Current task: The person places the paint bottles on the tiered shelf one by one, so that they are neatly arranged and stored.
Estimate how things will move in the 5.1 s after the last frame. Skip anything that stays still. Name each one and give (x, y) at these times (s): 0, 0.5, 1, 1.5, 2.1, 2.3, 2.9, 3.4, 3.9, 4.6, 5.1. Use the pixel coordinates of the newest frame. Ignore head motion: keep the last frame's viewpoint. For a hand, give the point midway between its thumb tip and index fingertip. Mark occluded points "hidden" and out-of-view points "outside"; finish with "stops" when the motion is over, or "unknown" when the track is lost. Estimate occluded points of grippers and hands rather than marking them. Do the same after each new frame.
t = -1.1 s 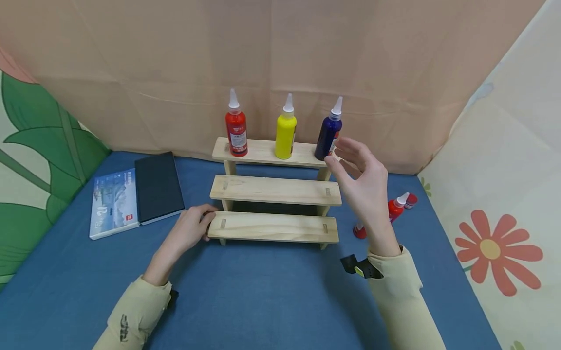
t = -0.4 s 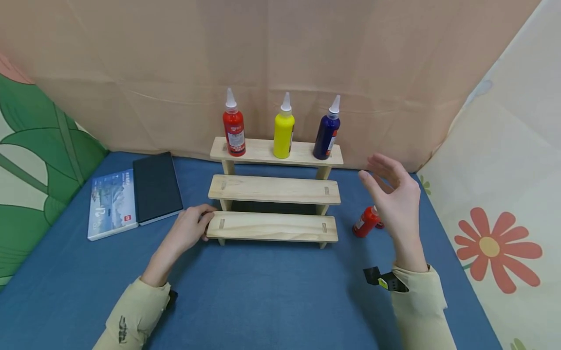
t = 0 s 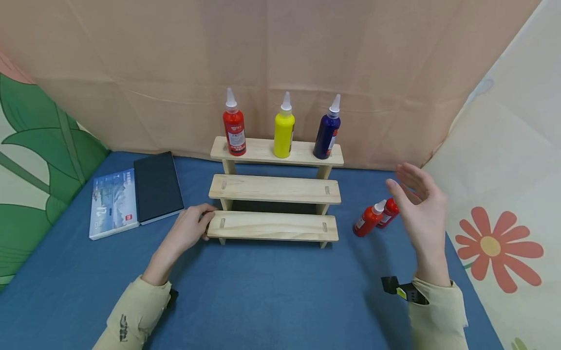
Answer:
red paint bottle with white nozzle: (389, 212) (389, 212) (389, 212) (389, 212) (389, 212) (389, 212) (392, 210) (392, 209) (396, 210) (403, 212) (407, 215)
right hand: (391, 171) (417, 182) (420, 193) (406, 199) (394, 200) (391, 202) (389, 204) (390, 203) (392, 203) (402, 201) (408, 203)

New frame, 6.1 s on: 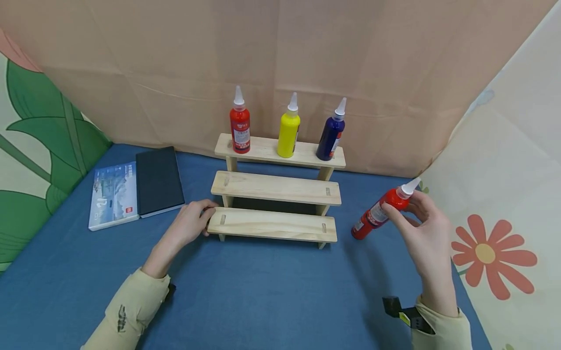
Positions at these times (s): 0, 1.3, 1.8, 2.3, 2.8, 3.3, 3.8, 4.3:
red paint bottle with white nozzle: (388, 206) (344, 174) (337, 170) (331, 169) (329, 171) stops
right hand: (389, 196) (342, 165) (335, 159) (328, 159) (326, 164) (325, 164) (339, 164) (369, 170)

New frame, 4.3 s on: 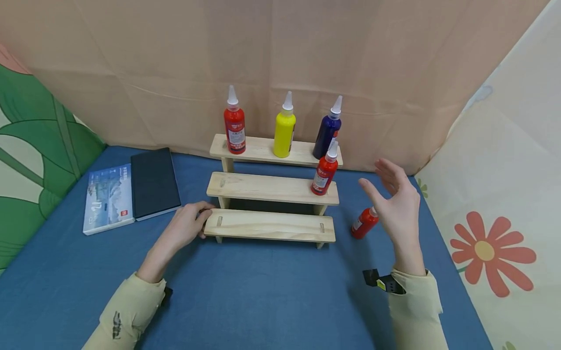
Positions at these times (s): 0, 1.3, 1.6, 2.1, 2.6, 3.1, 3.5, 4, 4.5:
right hand: (366, 169) (376, 204) (372, 207) (367, 209) (363, 213) (361, 214) (361, 214) (362, 210) (361, 208)

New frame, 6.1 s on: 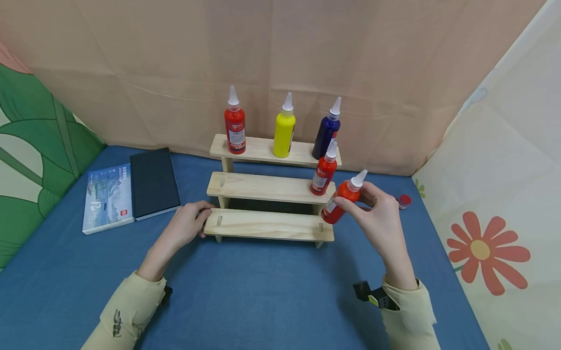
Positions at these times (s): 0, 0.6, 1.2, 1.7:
orange paint bottle with white nozzle: (342, 200) (321, 191) (305, 183) (294, 179)
right hand: (337, 190) (317, 181) (299, 176) (286, 170)

